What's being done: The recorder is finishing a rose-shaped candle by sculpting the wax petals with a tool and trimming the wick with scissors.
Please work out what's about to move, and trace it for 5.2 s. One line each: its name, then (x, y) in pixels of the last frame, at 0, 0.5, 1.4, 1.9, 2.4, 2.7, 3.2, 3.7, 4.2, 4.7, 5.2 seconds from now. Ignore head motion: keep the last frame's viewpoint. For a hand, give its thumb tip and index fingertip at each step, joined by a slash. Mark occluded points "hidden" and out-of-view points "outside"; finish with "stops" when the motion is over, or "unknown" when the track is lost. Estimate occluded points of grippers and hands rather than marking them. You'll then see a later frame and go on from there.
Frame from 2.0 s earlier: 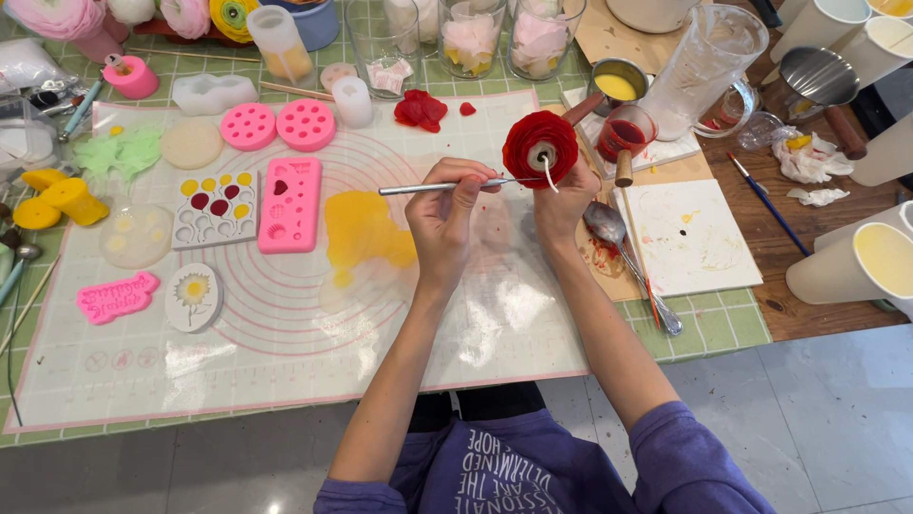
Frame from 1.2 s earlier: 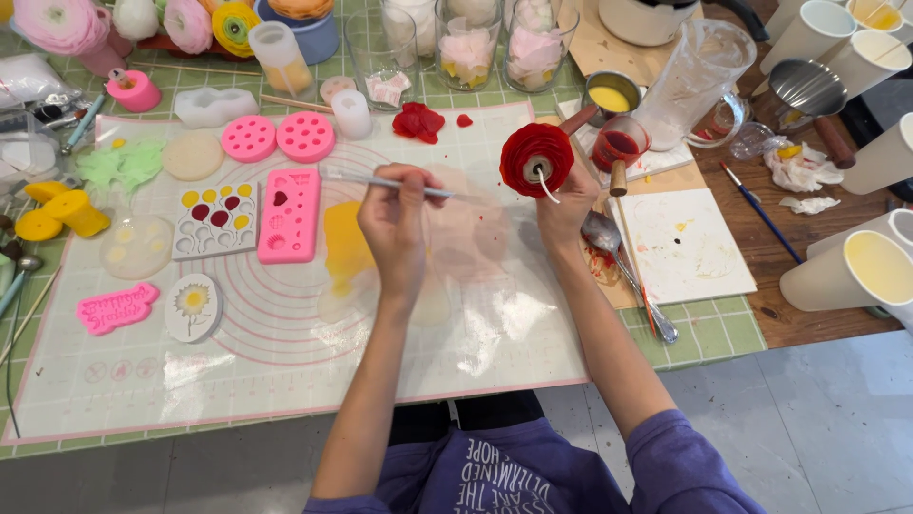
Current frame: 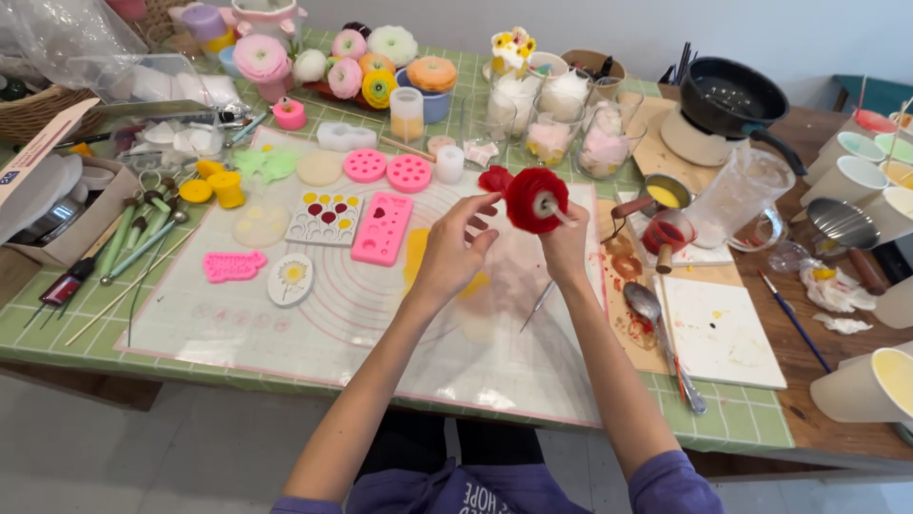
red rose candle: (536, 200) (538, 204) (461, 179) (501, 181) (581, 188) (616, 181) (603, 193) (586, 191) (588, 201) (584, 202) (579, 203)
left hand: (496, 235)/(499, 194) (517, 238)/(523, 230) (468, 212)/(479, 207) (493, 220)/(502, 210) (579, 228)/(586, 219) (621, 220)/(624, 212) (607, 229)/(611, 219) (589, 228)/(595, 217) (589, 236)/(595, 225) (584, 238)/(590, 227) (579, 237)/(586, 227)
right hand: (525, 209)/(527, 193) (523, 233)/(521, 214) (592, 265)/(584, 255) (537, 270)/(533, 265) (803, 302)/(803, 291) outside (891, 376)/outside outside outside (911, 435)/outside outside

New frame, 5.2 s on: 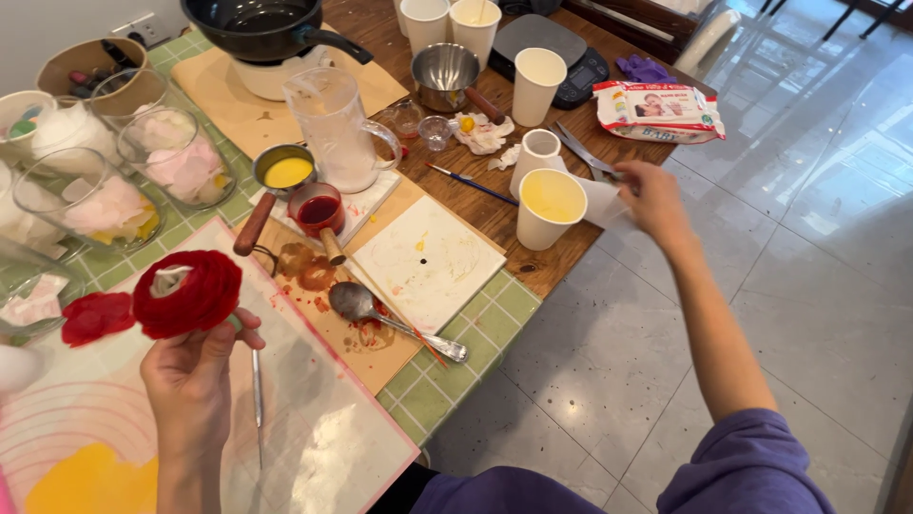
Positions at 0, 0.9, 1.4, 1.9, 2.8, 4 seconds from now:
red rose candle: (187, 293) (321, 265) (330, 263) (305, 272) (351, 290) (341, 284)
green-handled scissors: (599, 164) (593, 166) (648, 115) (426, 306) (398, 286) (453, 280)
left hand: (226, 325)/(228, 301) (332, 304)/(332, 283) (341, 300)/(338, 286) (315, 304)/(306, 295) (340, 321)/(334, 305) (329, 316)/(325, 308)
right hand: (610, 194)/(604, 176) (634, 212)/(621, 166) (645, 171)/(654, 127) (449, 362)/(421, 291) (420, 367)/(410, 281) (445, 315)/(445, 271)

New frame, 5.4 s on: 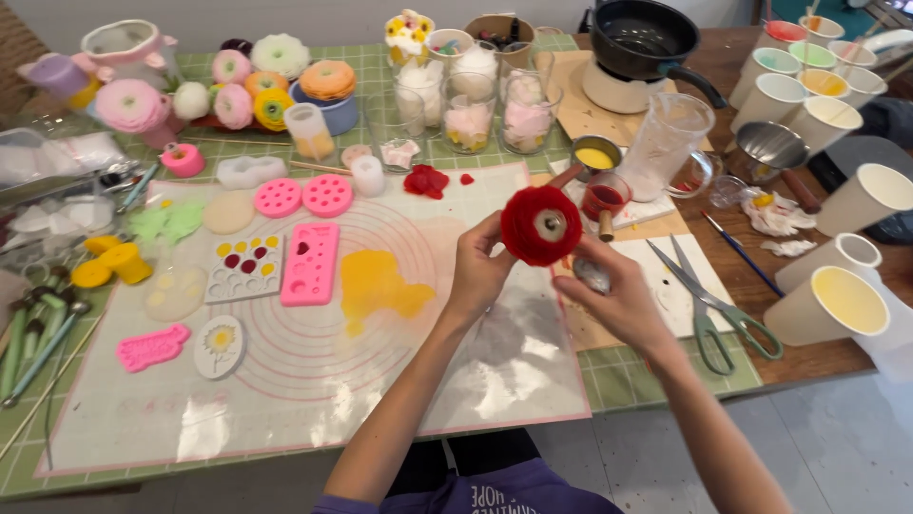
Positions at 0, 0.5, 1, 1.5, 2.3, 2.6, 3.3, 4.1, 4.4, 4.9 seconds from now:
red rose candle: (541, 226) (492, 236) (493, 202) (490, 203) (493, 210) (494, 211) (495, 214) (497, 221) (489, 229) (482, 232)
left hand: (529, 241)/(527, 209) (480, 257)/(483, 247) (435, 230)/(445, 223) (460, 222)/(468, 226) (476, 239)/(473, 231) (477, 241)/(474, 230) (463, 230)/(475, 232) (481, 258)/(451, 207) (492, 266)/(450, 192) (494, 275)/(455, 191)
right hand: (562, 283)/(565, 236) (487, 271)/(486, 246) (479, 224)/(476, 212) (478, 221)/(474, 210) (483, 228)/(484, 216) (484, 228)/(485, 216) (486, 229)/(486, 218) (489, 236)/(492, 222) (486, 239)/(489, 221) (482, 246)/(481, 225)

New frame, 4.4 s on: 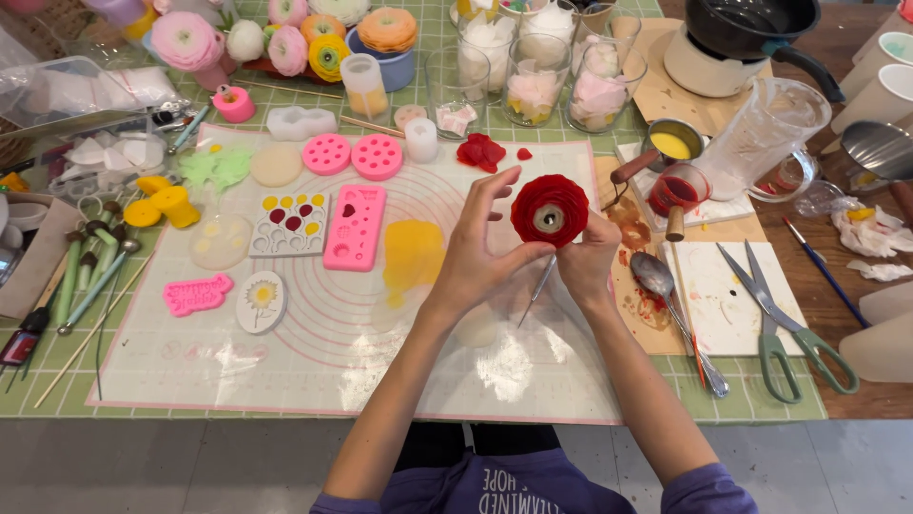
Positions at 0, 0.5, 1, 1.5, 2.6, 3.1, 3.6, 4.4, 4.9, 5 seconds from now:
red rose candle: (549, 211) (541, 214) (530, 217) (512, 237) (457, 258) (426, 242) (358, 169) outside outside outside
left hand: (553, 255)/(517, 168) (555, 266)/(524, 168) (548, 271)/(538, 172) (517, 279)/(511, 197) (430, 280)/(411, 204) (362, 248)/(376, 216) (289, 137)/(319, 126) outside outside outside
right hand: (543, 222)/(550, 203) (538, 229)/(541, 206) (522, 238)/(525, 219) (511, 258)/(505, 238) (459, 274)/(452, 252) (425, 259)/(419, 240) (380, 200)/(365, 169) (314, 39)/outside (304, 19)/outside (310, 31)/(300, 14)

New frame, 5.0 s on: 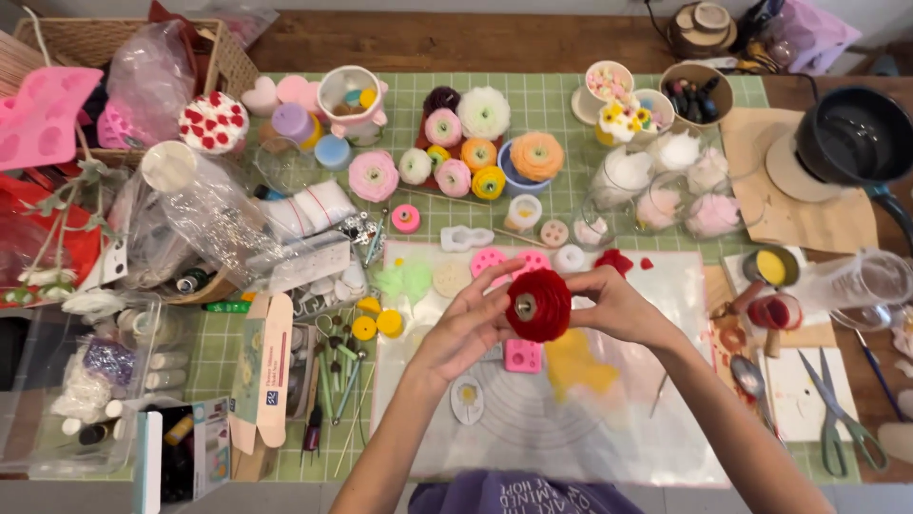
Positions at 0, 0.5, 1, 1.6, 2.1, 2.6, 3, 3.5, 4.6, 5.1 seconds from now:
red rose candle: (538, 306) (544, 307) (576, 297) (612, 248) (620, 250) (609, 266) (580, 248) (590, 241) (627, 236) (620, 235)
blue pot: (524, 168) (524, 168) (524, 168) (524, 168) (523, 184) (530, 186) (539, 181) (539, 162) (539, 151) (539, 151)
large orange flower candle: (536, 156) (536, 156) (536, 156) (536, 156) (541, 155) (550, 162) (555, 167) (558, 144) stops
left hand: (505, 299)/(522, 262) (526, 305)/(533, 251) (488, 245)/(490, 213) (508, 174)/(501, 155) (516, 154)/(517, 140) (526, 154)/(531, 140) (546, 141)/(559, 134) (534, 123)/(543, 117) (421, 200)/(409, 174) (446, 208)/(432, 170)
right hand: (556, 325)/(541, 301) (557, 325)/(538, 301) (575, 303)/(569, 294) (597, 259)/(590, 242) (608, 260)/(601, 249) (605, 278)/(603, 273) (579, 260)/(578, 249) (586, 256)/(586, 247) (615, 251)/(610, 240) (608, 250)/(602, 238)

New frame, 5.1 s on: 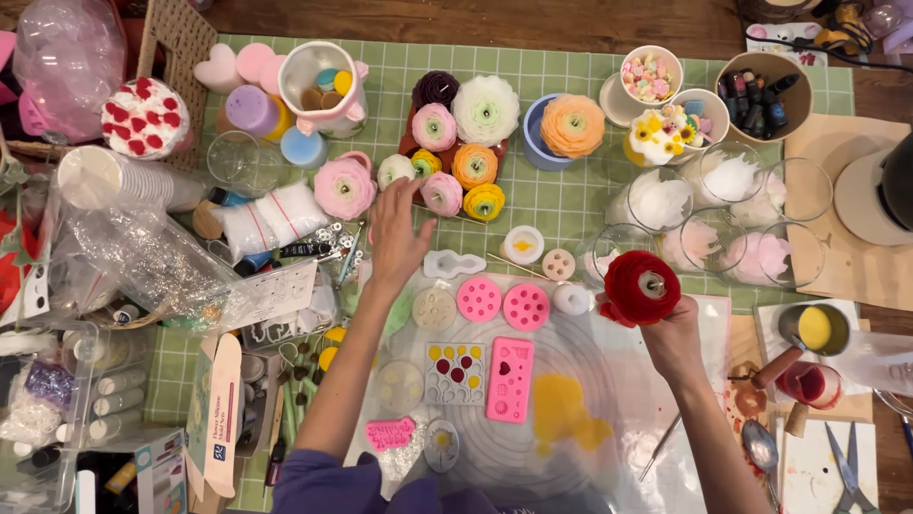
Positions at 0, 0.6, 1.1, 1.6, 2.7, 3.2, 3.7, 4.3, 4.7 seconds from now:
red rose candle: (642, 287) (640, 293) (642, 293) (645, 293) (657, 296) (663, 299) (664, 299) (674, 302) (648, 230)
small pink flower candle: (442, 194) (442, 194) (442, 194) (442, 194) (442, 194) (454, 196) (438, 206) (518, 118) (526, 121)
left hand: (429, 221)/(412, 177) (387, 221)/(336, 159) (388, 208)/(337, 146) (380, 206)/(340, 151) (458, 230)/(460, 164) (455, 221)/(458, 170) (445, 229)/(441, 178) (516, 150)/(524, 83) (520, 148)/(533, 85)
right hand: (624, 303)/(620, 287) (621, 309)/(616, 292) (624, 311)/(619, 295) (627, 309)/(622, 295) (637, 314)/(634, 297) (643, 315)/(638, 299) (643, 315)/(637, 299) (655, 317)/(654, 303) (623, 248)/(620, 225)

